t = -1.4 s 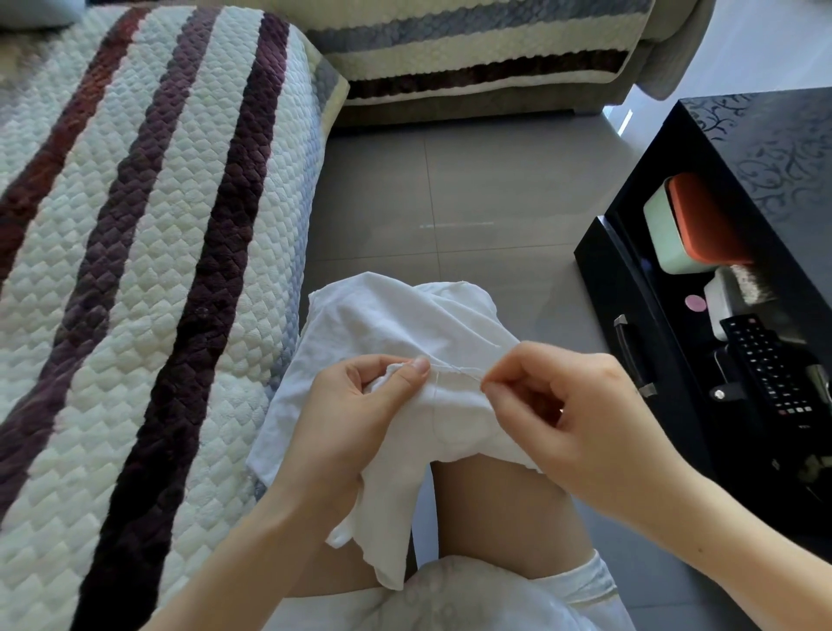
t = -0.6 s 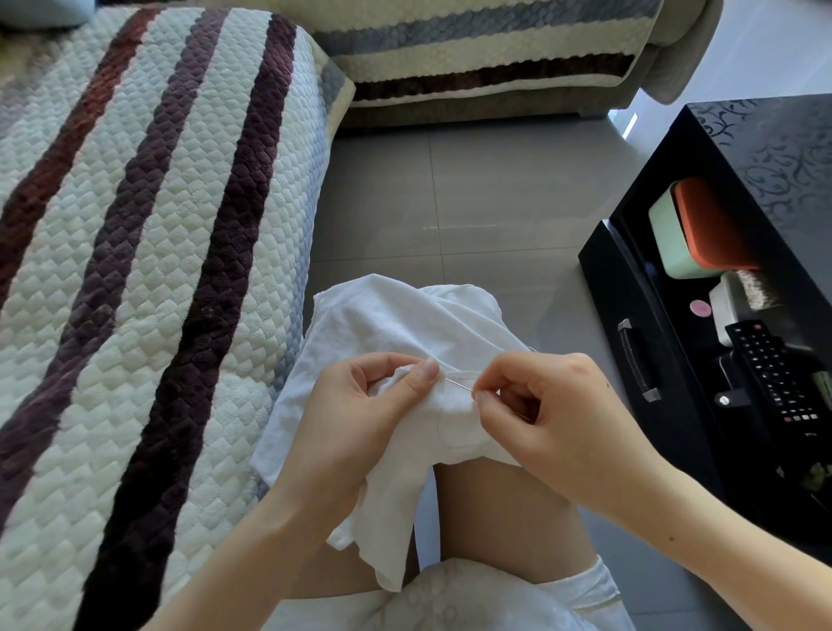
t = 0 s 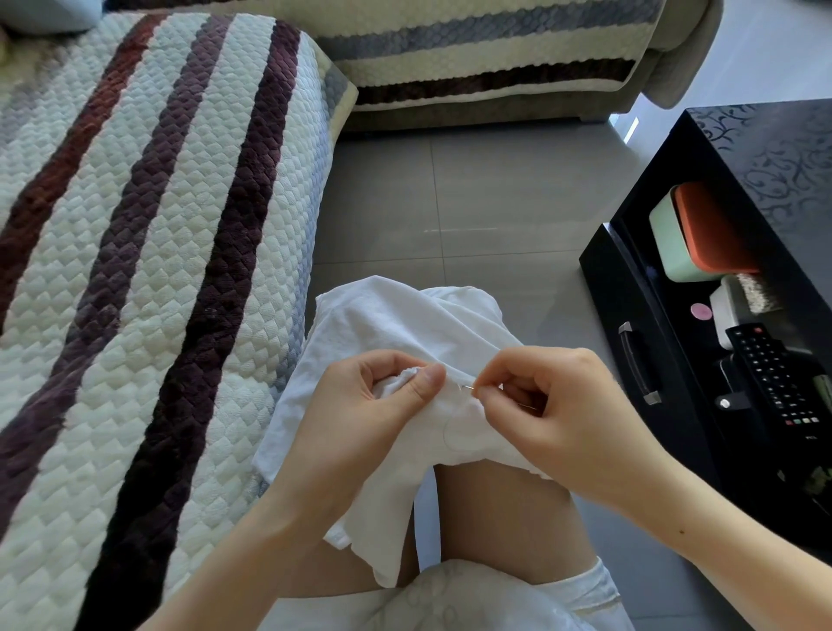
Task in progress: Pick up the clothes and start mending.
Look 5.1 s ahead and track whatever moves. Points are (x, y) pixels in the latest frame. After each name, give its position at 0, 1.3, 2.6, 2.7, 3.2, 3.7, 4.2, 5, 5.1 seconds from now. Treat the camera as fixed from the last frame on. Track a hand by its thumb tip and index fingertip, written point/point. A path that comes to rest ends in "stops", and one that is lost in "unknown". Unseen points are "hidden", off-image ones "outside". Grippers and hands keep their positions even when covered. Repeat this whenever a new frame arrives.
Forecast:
white garment: (426, 403) (425, 411) (423, 403) (421, 404) (426, 396) (422, 401) (419, 412) (422, 422) (422, 418)
sewing needle with white thread: (465, 386) (468, 388) (586, 258) (626, 257) (464, 340) (484, 296) (550, 231) (493, 295) (499, 303)
left hand: (447, 369)/(455, 375) (463, 374)/(475, 388) (414, 364)/(425, 376) (412, 367)/(426, 379) (414, 359)/(437, 372) (444, 389)/(441, 387) (446, 400)/(446, 397) (455, 406)/(454, 400) (439, 396)/(455, 399)
right hand: (484, 395)/(479, 419) (460, 396)/(468, 406) (587, 254)/(595, 259) (629, 261)/(620, 265) (460, 346)/(446, 349) (476, 304)/(487, 323) (546, 236)/(541, 232) (488, 295)/(489, 307) (476, 313)/(463, 303)

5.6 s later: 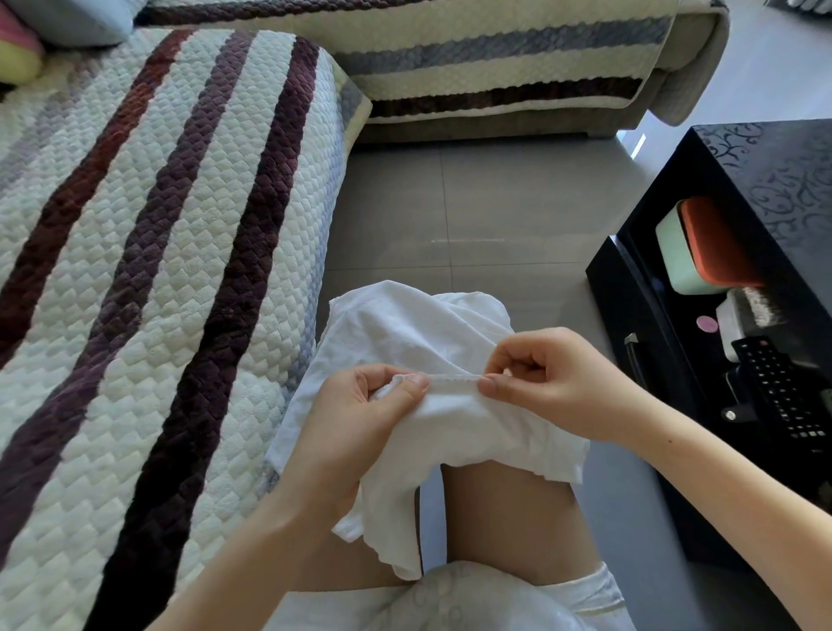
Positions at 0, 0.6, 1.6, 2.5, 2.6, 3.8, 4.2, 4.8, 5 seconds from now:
white garment: (429, 403) (427, 401) (433, 412) (432, 403) (433, 403) (435, 412) (436, 421) (433, 400) (429, 401)
sewing needle with white thread: (485, 375) (445, 381) (447, 391) (451, 376) (449, 373) (457, 372) (501, 320) (557, 254) (688, 226)
left hand: (424, 375)/(435, 386) (420, 371)/(425, 375) (445, 383)/(453, 386) (445, 373)/(451, 379) (452, 368)/(455, 377) (457, 374)/(468, 377) (472, 373)/(482, 378) (424, 371)/(438, 379) (412, 379)/(427, 384)
right hand: (475, 377)/(489, 389) (468, 389)/(463, 405) (459, 394)/(458, 409) (456, 385)/(462, 399) (457, 383)/(458, 394) (471, 373)/(468, 366) (462, 367)/(442, 371) (558, 264)/(562, 272) (692, 228)/(684, 231)

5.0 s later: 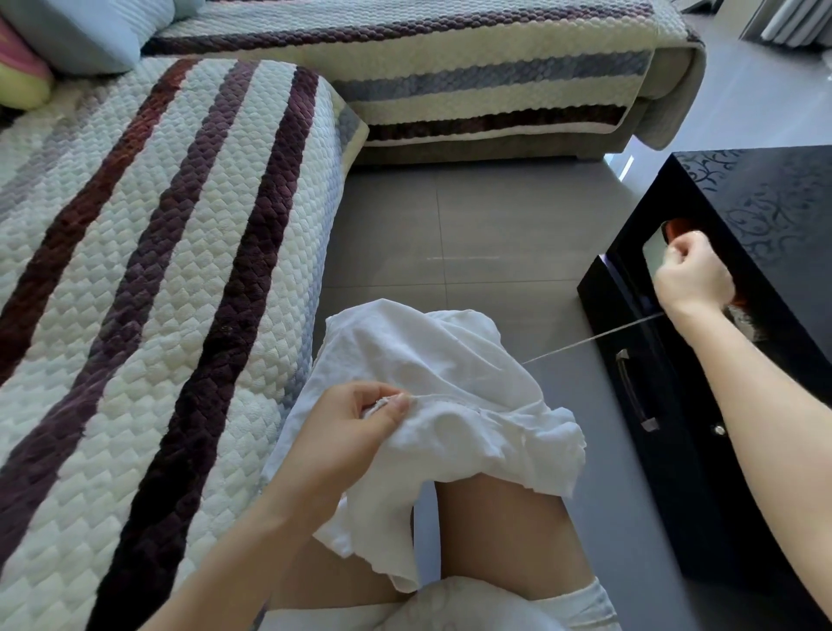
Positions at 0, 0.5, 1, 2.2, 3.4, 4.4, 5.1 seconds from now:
sewing needle with white thread: (670, 247) (490, 379) (501, 375) (513, 369) (453, 397) (446, 400) (454, 396)
left hand: (407, 395)/(421, 400) (415, 390)/(430, 397) (416, 393)/(429, 398) (423, 388)/(436, 396) (421, 384)/(427, 395) (441, 395)/(449, 405) (434, 387)/(436, 398)
right hand: (673, 249)/(665, 252) (489, 382)/(491, 377) (496, 364)/(496, 370) (505, 369)/(518, 379) (476, 400)/(472, 416) (459, 404)/(457, 421) (467, 397)/(460, 414)

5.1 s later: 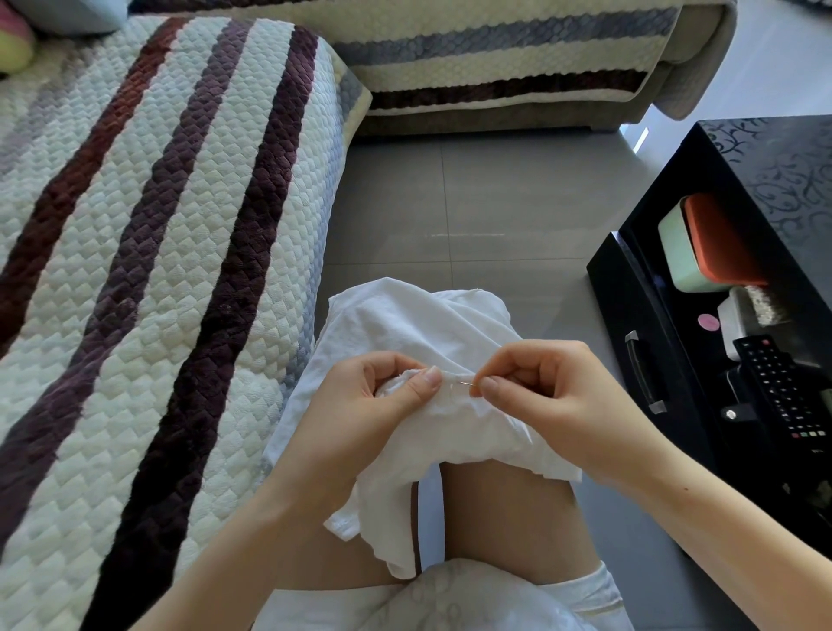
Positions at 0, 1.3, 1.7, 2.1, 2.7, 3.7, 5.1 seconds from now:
white garment: (430, 405) (435, 424) (437, 420) (437, 426) (431, 409) stops
sewing needle with white thread: (463, 383) (453, 371) (450, 369) (589, 320) (709, 278) (679, 216) (517, 438)
left hand: (441, 373)/(443, 384) (468, 373)/(474, 382) (465, 376)/(473, 382) (466, 375)/(477, 384) (422, 384)/(435, 389) (437, 381)/(450, 391) (444, 376)/(460, 385)
right hand: (476, 384)/(469, 402) (462, 378)/(441, 373) (472, 370)/(451, 366) (471, 366)/(465, 371) (709, 275)/(693, 281) (667, 226)/(670, 231) (472, 456)/(533, 473)

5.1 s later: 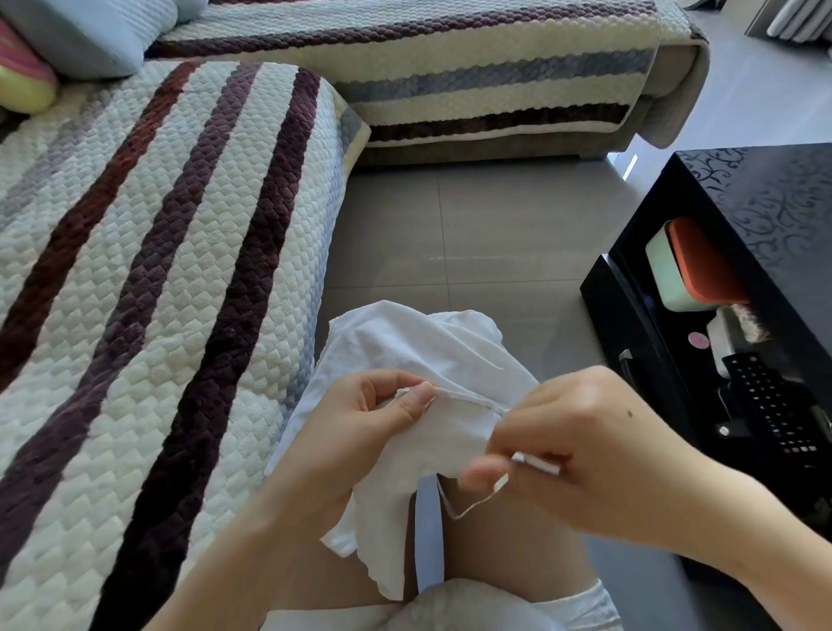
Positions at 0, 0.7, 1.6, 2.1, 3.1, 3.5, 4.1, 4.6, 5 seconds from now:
white garment: (428, 419) (426, 419) (425, 420) (427, 425) (426, 431) (431, 438) (429, 419) stops
sewing needle with white thread: (501, 446) (475, 391) (448, 400) (456, 402) (460, 403) (445, 393) (604, 246) (526, 301) (449, 376)
left hand: (434, 391)/(450, 399) (421, 388)/(430, 402) (429, 391)/(438, 397) (439, 389)/(437, 401) (450, 401)/(455, 401) (463, 399)/(469, 403) (436, 398)/(440, 402) (423, 393)/(437, 400) (431, 397)/(445, 410)
right hand: (458, 462)/(517, 480) (476, 391)/(484, 408) (473, 411)/(463, 430) (478, 409)/(467, 430) (477, 416)/(475, 424) (459, 401)/(442, 392) (589, 267)/(587, 274) (529, 301)/(522, 304) (447, 380)/(454, 395)

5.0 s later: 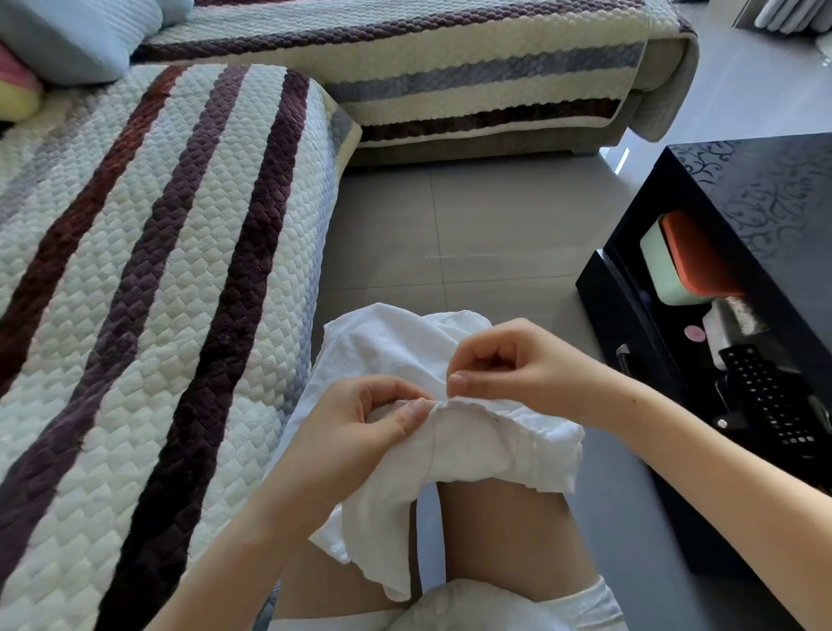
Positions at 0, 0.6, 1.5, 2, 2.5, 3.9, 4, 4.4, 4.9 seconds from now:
sewing needle with white thread: (447, 380) (547, 298) (449, 389) (436, 397) (441, 402) (432, 398) (435, 395) (449, 399) (677, 288)
left hand: (429, 402)/(443, 415) (433, 400)/(447, 415) (404, 388)/(411, 397) (407, 387)/(413, 392) (421, 393)/(431, 398) (455, 401)/(449, 406) (445, 398)/(445, 401) (437, 402)/(438, 410) (403, 412)/(409, 416)
right hand: (445, 385)/(452, 399) (552, 302)/(556, 295) (460, 394)/(463, 407) (465, 408)/(463, 426) (456, 404)/(451, 423) (455, 401)/(450, 402) (449, 400)/(434, 386) (449, 370)/(447, 384) (671, 293)/(658, 292)

